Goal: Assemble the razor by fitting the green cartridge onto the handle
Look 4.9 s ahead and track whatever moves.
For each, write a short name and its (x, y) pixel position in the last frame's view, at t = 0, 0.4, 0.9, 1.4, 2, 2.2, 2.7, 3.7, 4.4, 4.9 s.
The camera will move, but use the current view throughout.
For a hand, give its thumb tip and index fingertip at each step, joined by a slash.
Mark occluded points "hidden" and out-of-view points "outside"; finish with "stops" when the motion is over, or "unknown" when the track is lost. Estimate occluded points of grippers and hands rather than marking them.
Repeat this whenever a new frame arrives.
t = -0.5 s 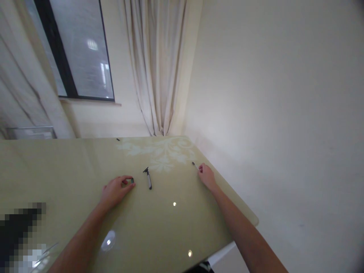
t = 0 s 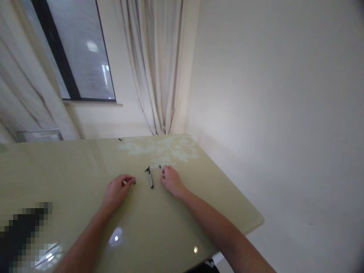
black and silver razor handle: (150, 178) (150, 178) (168, 181) (169, 190) (168, 185) (184, 169) (194, 165) (178, 176) (174, 181) (171, 190)
green razor cartridge: (134, 181) (134, 180) (134, 180) (134, 180) (134, 180) (134, 180) (134, 180) (146, 180) (166, 186) (163, 191)
green razor cartridge: (147, 168) (147, 168) (167, 167) (159, 184) (154, 184) (165, 183) (184, 169) stops
left hand: (135, 179)/(134, 179) (155, 185)/(148, 195) (167, 193)/(162, 202) (160, 190)/(161, 180) (158, 189)/(157, 180) (167, 187)/(165, 178) (186, 173)/(183, 169) (150, 183)/(147, 177) (162, 184)/(161, 185) (165, 188)/(163, 199)
right hand: (163, 177)/(162, 174) (169, 182)/(172, 181) (166, 174)/(163, 182) (167, 182)/(166, 199) (168, 178)/(169, 192) (184, 160)/(179, 172) (196, 155)/(191, 165) (171, 172)/(170, 180) (165, 187)/(166, 187) (166, 195)/(165, 190)

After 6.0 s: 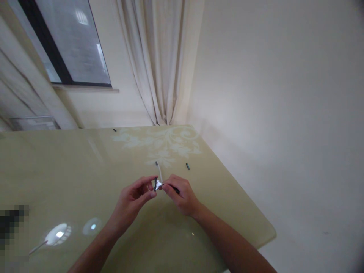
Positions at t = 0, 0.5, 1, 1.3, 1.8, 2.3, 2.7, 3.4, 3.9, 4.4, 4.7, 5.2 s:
black and silver razor handle: (169, 187) (170, 189) (168, 188) (178, 171) (198, 162) (195, 162) (200, 168) stops
white toothbrush with dark bristles: (160, 174) (160, 174) (160, 174) (160, 174) (160, 174) (161, 176) (209, 158) (177, 177) (176, 176) (173, 180) (176, 177) (172, 180)
green razor cartridge: (155, 184) (156, 189) (155, 187) (167, 170) (192, 158) stops
green razor cartridge: (188, 166) (188, 166) (188, 166) (188, 166) (188, 166) (188, 166) (186, 165) (161, 184) (165, 187) (166, 189) (157, 182) (156, 181)
left hand: (156, 191)/(157, 178) (157, 194)/(158, 182) (158, 193)/(157, 180) (157, 189)/(156, 174) (163, 198)/(162, 187) (157, 184)/(154, 193) (187, 168)/(183, 168) (161, 191)/(158, 180) (164, 192)/(164, 186) (166, 196)/(166, 186) (159, 186)/(155, 179) (158, 186)/(155, 177)
right hand: (163, 186)/(160, 192) (162, 191)/(158, 194) (161, 189)/(159, 193) (175, 170)/(172, 170) (196, 160)/(196, 162) (192, 156)/(191, 161) (202, 150)/(200, 159) (162, 180)/(164, 186) (165, 185)/(168, 187) (162, 192)/(164, 192) (175, 174)/(173, 189) (171, 181)/(179, 192)

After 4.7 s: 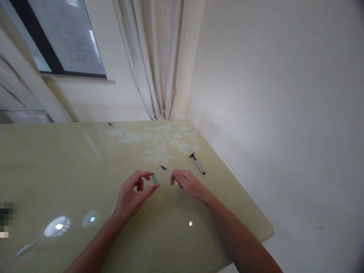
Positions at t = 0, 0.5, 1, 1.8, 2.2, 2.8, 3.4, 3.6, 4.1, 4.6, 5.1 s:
white toothbrush with dark bristles: (175, 175) (170, 179) (167, 180) (166, 182) (170, 178) (168, 178) (172, 177) (170, 176) (170, 181) (174, 178) (169, 179)
left hand: (156, 183)/(152, 175) (155, 183)/(153, 174) (157, 184)/(154, 175) (157, 183)/(154, 174) (156, 181)/(153, 173) (156, 176)/(153, 169) (159, 177)/(156, 169) stops
right hand: (173, 171)/(171, 186) (169, 178)/(178, 189) (168, 180)/(178, 189) (167, 179)/(177, 188) (168, 176)/(177, 186) (165, 173)/(169, 183) (168, 172)/(169, 177) stops

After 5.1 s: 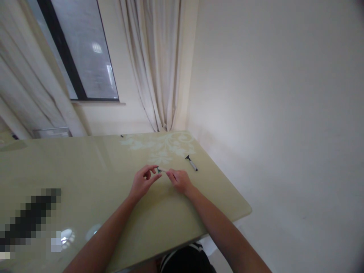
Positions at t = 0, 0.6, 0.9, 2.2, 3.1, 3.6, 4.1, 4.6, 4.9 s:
white toothbrush with dark bristles: (168, 173) (169, 175) (171, 172) (173, 171) (170, 173) (205, 155) (199, 159) (201, 159) (201, 158)
green razor cartridge: (159, 171) (158, 169) (159, 170) (161, 170) (162, 174) (164, 185) (176, 173) (181, 167) (181, 166)
left hand: (160, 174)/(158, 167) (161, 173)/(158, 167) (161, 173)/(159, 167) (162, 173)/(160, 168) (163, 176)/(161, 171) (164, 188)/(162, 183) (177, 176)/(176, 172) (183, 170)/(180, 167) (183, 169)/(180, 166)
right hand: (167, 172)/(170, 178) (167, 173)/(171, 178) (168, 172)/(171, 178) (169, 170)/(172, 176) (167, 173)/(171, 179) (204, 159)/(200, 161) (199, 163)/(197, 166) (202, 164)/(200, 167) (203, 167)/(199, 166)

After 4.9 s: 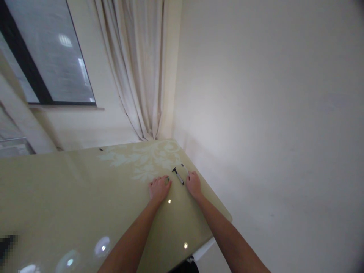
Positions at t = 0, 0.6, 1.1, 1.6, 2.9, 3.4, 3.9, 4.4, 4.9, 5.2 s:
black and silver razor handle: (179, 177) (179, 177) (179, 177) (179, 177) (147, 188) (142, 193) (143, 194) (143, 193) (153, 186) (151, 187)
green razor cartridge: (173, 169) (173, 169) (173, 169) (174, 169) (137, 189) (133, 192) (134, 191) (134, 190) (127, 185) (122, 187)
green razor cartridge: (168, 179) (169, 180) (169, 180) (149, 185) (113, 190) stops
left hand: (170, 181)/(167, 178) (171, 181)/(168, 177) (170, 181)/(168, 178) (149, 187)/(148, 183) (134, 191)/(135, 188) (132, 196)/(133, 189) (134, 195)/(136, 190) (135, 194)/(137, 188) (130, 188)/(127, 183) (122, 189)/(121, 185)
right hand: (189, 177)/(186, 175) (188, 176)/(185, 173) (188, 172)/(187, 172) (184, 174)/(185, 176) (151, 190)/(152, 189) (142, 200)/(138, 193) (143, 197)/(138, 191) (145, 195)/(139, 190) (152, 187)/(151, 180) (150, 190)/(148, 185)

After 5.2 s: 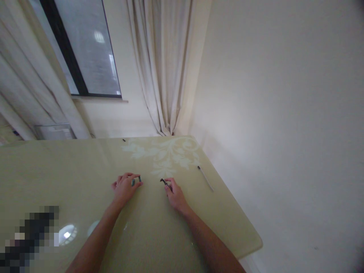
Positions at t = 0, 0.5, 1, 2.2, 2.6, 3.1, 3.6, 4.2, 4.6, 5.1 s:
black and silver razor handle: (168, 185) (167, 190) (165, 194) stops
green razor cartridge: (140, 179) (148, 185) (154, 189) stops
left hand: (140, 181)/(140, 177) (150, 187)/(150, 180) (154, 192)/(155, 184) (155, 192)/(157, 184) (155, 193)/(157, 185) (156, 194)/(157, 185) (157, 196)/(158, 186) (158, 194)/(160, 185) (156, 195)/(158, 186) (156, 194)/(157, 186)
right hand: (166, 187)/(164, 182) (165, 190)/(161, 184) (162, 196)/(159, 190) stops

